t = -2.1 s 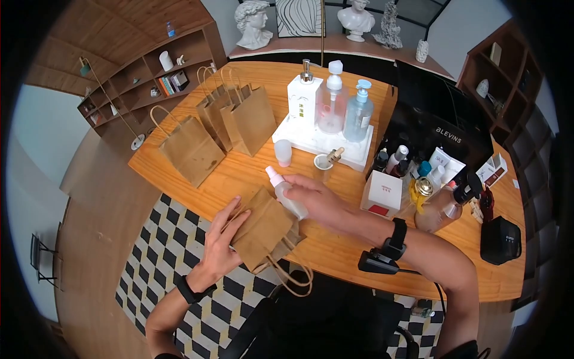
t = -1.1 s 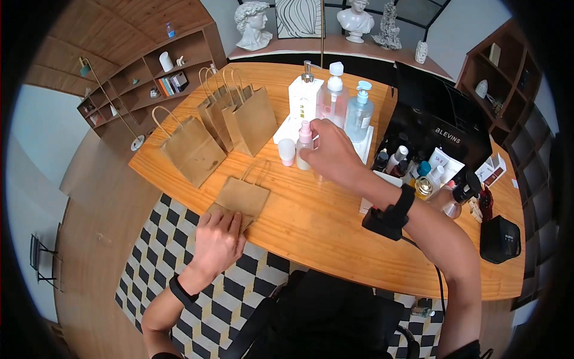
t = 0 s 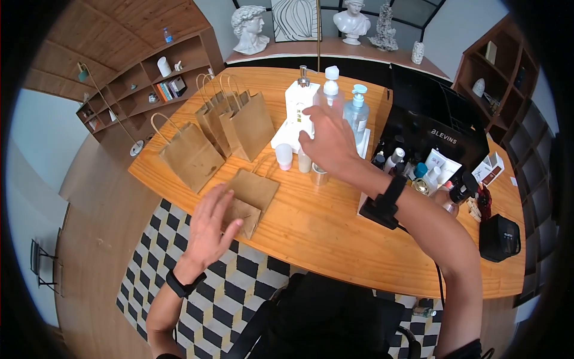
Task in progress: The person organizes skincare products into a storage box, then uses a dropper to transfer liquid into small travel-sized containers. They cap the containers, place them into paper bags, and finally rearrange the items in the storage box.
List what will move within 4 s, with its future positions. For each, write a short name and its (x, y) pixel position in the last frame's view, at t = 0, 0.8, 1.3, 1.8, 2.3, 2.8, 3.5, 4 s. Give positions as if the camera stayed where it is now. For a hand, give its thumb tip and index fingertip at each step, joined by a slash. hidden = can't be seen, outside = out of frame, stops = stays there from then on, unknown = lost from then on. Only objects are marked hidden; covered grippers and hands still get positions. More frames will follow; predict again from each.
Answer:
brown paper bag: (248, 201) (248, 201) (248, 201) (256, 208) (260, 202) stops
brown paper bag: (191, 157) (183, 162) (237, 206) (185, 184) (243, 204) (309, 235) (328, 229) (337, 240)
left hand: (238, 222)/(229, 194) (170, 174)/(169, 185) (199, 219)/(196, 221) (156, 204)/(160, 214) (212, 219)/(211, 224) (279, 252)/(275, 247) (298, 267)/(288, 247) (285, 245)/(304, 226)
right hand: (304, 135)/(307, 118) (320, 213)/(315, 202) (315, 229)/(307, 216) (284, 246)/(273, 236) (311, 215)/(306, 208) (357, 238)/(342, 231) (350, 281)/(324, 255) (340, 273)/(326, 254)

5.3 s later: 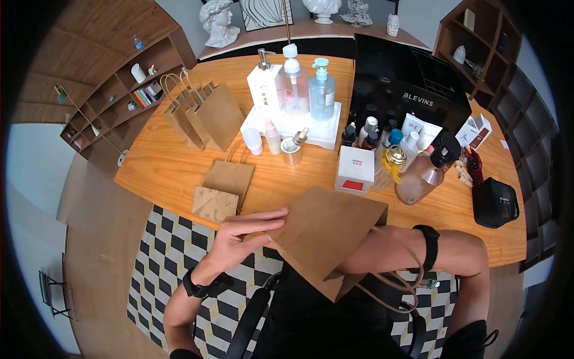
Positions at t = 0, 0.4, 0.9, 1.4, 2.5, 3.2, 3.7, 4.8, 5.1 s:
brown paper bag: (326, 237) (291, 210) (299, 228) (305, 227) (311, 247) (214, 186) (225, 188) (217, 187) (217, 187)
small frosted bottle with round pink cap: hidden hidden (335, 198) (334, 196) (345, 195) (297, 193) (287, 174) (274, 154) (274, 154)
left hand: (274, 244)/(287, 221) (239, 216)/(248, 204) (251, 241)/(257, 239) (279, 261)/(292, 239) (279, 256)/(302, 226) (216, 214)/(214, 192) (241, 221)/(229, 192) (203, 167)/(190, 144) (207, 135)/(200, 137)
right hand: (332, 264)/(308, 249) (341, 250)/(322, 230) (339, 209)/(334, 194) (333, 206)/(334, 177) (341, 206)/(347, 185) (301, 200)/(295, 183) (291, 175)/(283, 158) (285, 161)/(282, 146) (302, 202)/(301, 187)

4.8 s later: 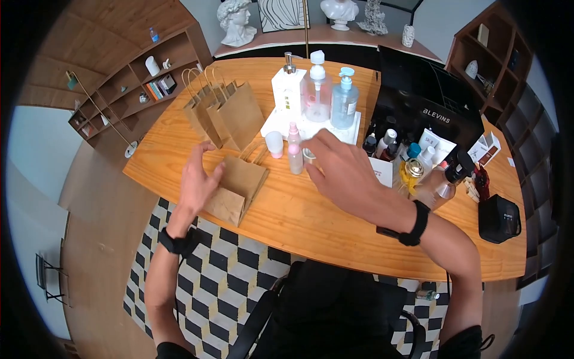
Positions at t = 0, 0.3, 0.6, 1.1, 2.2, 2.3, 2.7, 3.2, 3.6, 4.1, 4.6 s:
brown paper bag: (237, 116) (240, 116) (235, 112) (283, 209) (354, 251) (353, 250) (347, 247) (287, 217) (177, 157) (239, 183) (240, 185)
frosted squeeze tube with flat pink cap: hidden hidden hidden hidden hidden hidden hidden (383, 221) (355, 239) (346, 244) (302, 186)
left hand: (222, 166)/(211, 142) (227, 134)/(220, 135) (222, 118)/(217, 126) (243, 229)/(243, 229) (312, 274)/(320, 243) (311, 273)/(317, 242) (306, 264)/(308, 236) (261, 239)/(251, 224) (161, 189)/(154, 182) (248, 214)/(242, 194) (247, 212)/(231, 179)
right hand: (311, 166)/(309, 152) (327, 209)/(327, 194) (338, 220)/(341, 207) (374, 217)/(367, 201) (360, 281)/(351, 269) (358, 281)/(349, 268) (358, 274)/(349, 262) (396, 227)/(391, 216) (364, 244)/(357, 231) (353, 250)/(346, 239) (302, 189)/(308, 178)

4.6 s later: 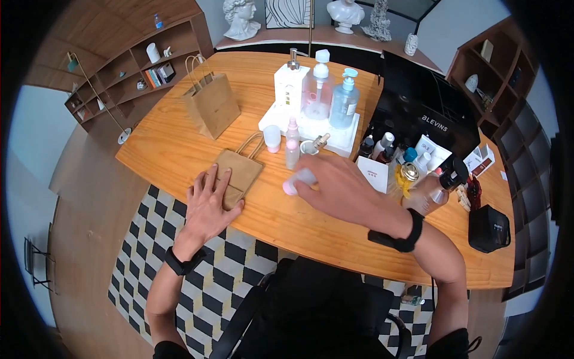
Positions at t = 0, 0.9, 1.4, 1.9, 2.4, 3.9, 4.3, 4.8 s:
brown paper bag: (213, 106) (213, 106) (213, 106) (213, 106) (200, 99) (346, 241) (345, 244) (305, 232)
frosted squeeze tube with flat pink cap: (299, 181) (272, 155) (276, 150) stops
left hand: (240, 205)/(226, 170) (239, 201)/(222, 167) (241, 195)/(214, 155) (202, 126)/(190, 120) (184, 108)/(175, 120) (309, 265)/(305, 257) (308, 260)/(324, 234) (274, 242)/(281, 222)
right hand: (299, 184)/(306, 174) (277, 150)/(274, 145) (319, 179)/(324, 174) (339, 229)/(341, 221) (354, 237)/(358, 228) (361, 274)/(348, 264) (354, 280)/(343, 269) (398, 237)/(403, 229)

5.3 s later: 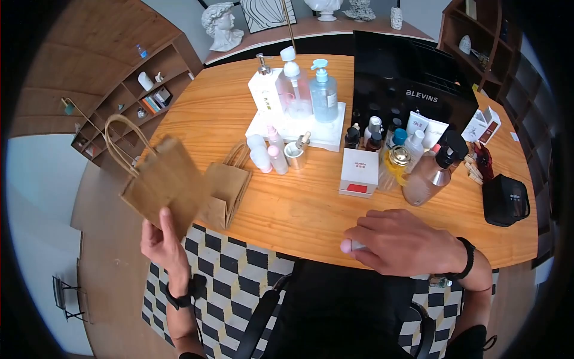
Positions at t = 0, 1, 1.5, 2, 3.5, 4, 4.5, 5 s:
brown paper bag: (168, 187) (221, 186) (221, 188) (214, 183) stops
small frosted bottle with round pink cap: (354, 245) (338, 249) (306, 194) (270, 177) (266, 178) (266, 178) (272, 180) (301, 147)
small glass bottle with white funnel and dropper: (295, 154) (295, 154) (295, 154) (295, 154) (295, 156) (316, 159) stops
left hand: (167, 211)/(160, 201) (233, 213)/(200, 178) (238, 212)/(207, 181) (235, 209)/(200, 175) (243, 219)/(214, 171) (264, 194)/(250, 168) (275, 185)/(263, 174) (297, 151)/(291, 141)
right hand: (351, 249)/(362, 243) (337, 257)/(344, 248) (298, 197)/(306, 186) (269, 179)/(273, 167) (301, 159)/(295, 141) (320, 161)/(316, 142) (317, 165)/(315, 142) (327, 252)/(335, 241)

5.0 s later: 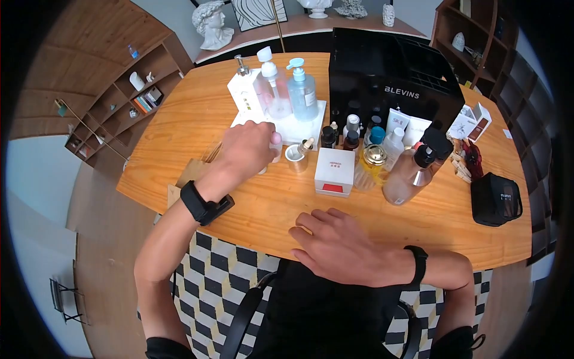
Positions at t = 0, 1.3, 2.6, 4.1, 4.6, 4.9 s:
left hand: (272, 151)/(266, 141) (267, 142)/(261, 131) (381, 266)/(360, 259) (421, 240)/(460, 184) (404, 152)/(389, 135) (434, 214)/(460, 187)
right hand: (299, 252)/(307, 241) (309, 253)/(316, 242) (330, 252)/(330, 247) (351, 234)/(352, 230) (382, 230)/(382, 228) (350, 236)/(351, 235)

